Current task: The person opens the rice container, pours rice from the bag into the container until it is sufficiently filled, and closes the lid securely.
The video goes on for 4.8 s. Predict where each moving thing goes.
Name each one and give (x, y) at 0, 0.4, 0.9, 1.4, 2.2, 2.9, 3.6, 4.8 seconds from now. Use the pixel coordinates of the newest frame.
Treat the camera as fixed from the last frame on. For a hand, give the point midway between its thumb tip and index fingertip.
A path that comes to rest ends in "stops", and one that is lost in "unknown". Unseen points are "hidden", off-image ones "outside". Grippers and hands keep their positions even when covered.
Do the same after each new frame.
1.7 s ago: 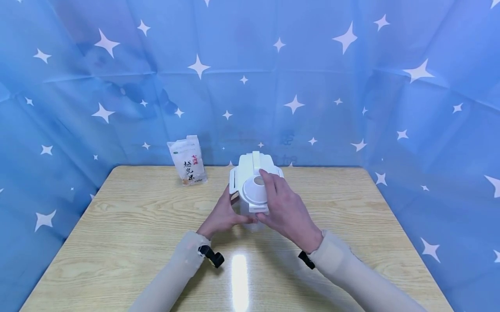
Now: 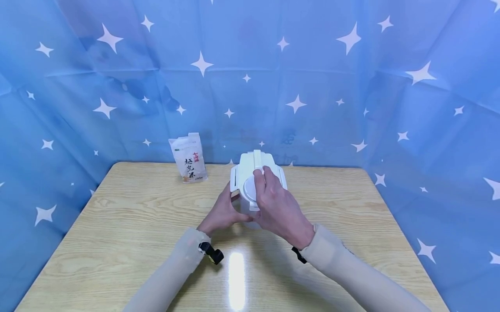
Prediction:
right hand: (263, 193) (261, 193) (259, 197) (253, 198) (262, 186) (271, 162) (265, 166) (270, 165)

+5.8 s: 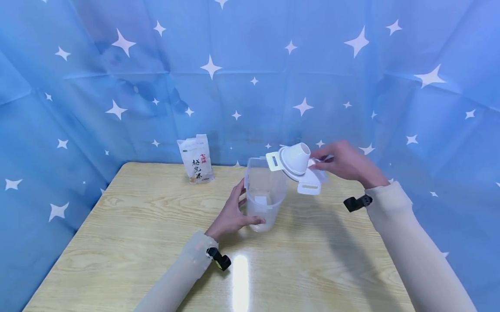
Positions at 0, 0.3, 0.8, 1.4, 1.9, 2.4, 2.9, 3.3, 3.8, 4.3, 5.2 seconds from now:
white container lid with spout: (298, 167) (316, 169) (327, 188) (325, 205) stops
left hand: (263, 199) (263, 198) (262, 200) (262, 198) (262, 198) (262, 198) (258, 197) (247, 194) (218, 179) (189, 164) (194, 158)
right hand: (316, 166) (333, 170) (344, 189) (339, 201) (337, 203) (336, 200) (329, 191) (311, 193) (294, 197) (276, 199) (276, 201)

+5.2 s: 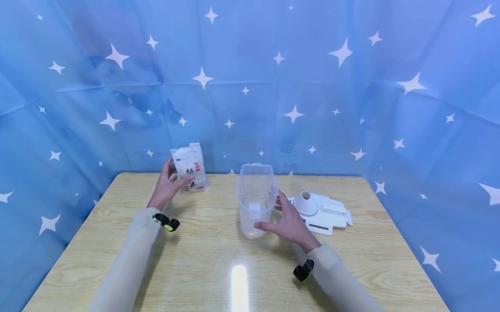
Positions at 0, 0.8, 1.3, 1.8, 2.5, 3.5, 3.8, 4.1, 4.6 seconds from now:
white rice bag: (189, 168) (189, 168) (189, 168) (192, 170) (200, 176) (208, 169) (210, 163) (212, 156) (226, 157)
left hand: (187, 165) (200, 170) (200, 170) (202, 172) (209, 177) (218, 172) (221, 168) (223, 162) (238, 164)

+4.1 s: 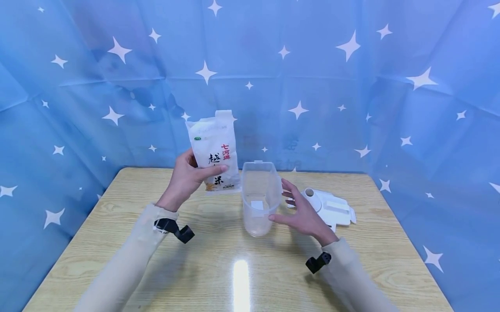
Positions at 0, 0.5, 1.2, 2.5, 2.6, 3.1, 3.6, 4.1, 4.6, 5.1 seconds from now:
white rice bag: (215, 153) (229, 154) (264, 163) (307, 176) (308, 177) (313, 182) (315, 186) (315, 190) stops
left hand: (226, 159) (242, 162) (276, 170) (314, 179) (316, 180) (319, 182) (319, 188) stops
right hand: (282, 197) (304, 180) (292, 176) (325, 178) (326, 178) (330, 181) (329, 184) (327, 188) (322, 191) (321, 191)

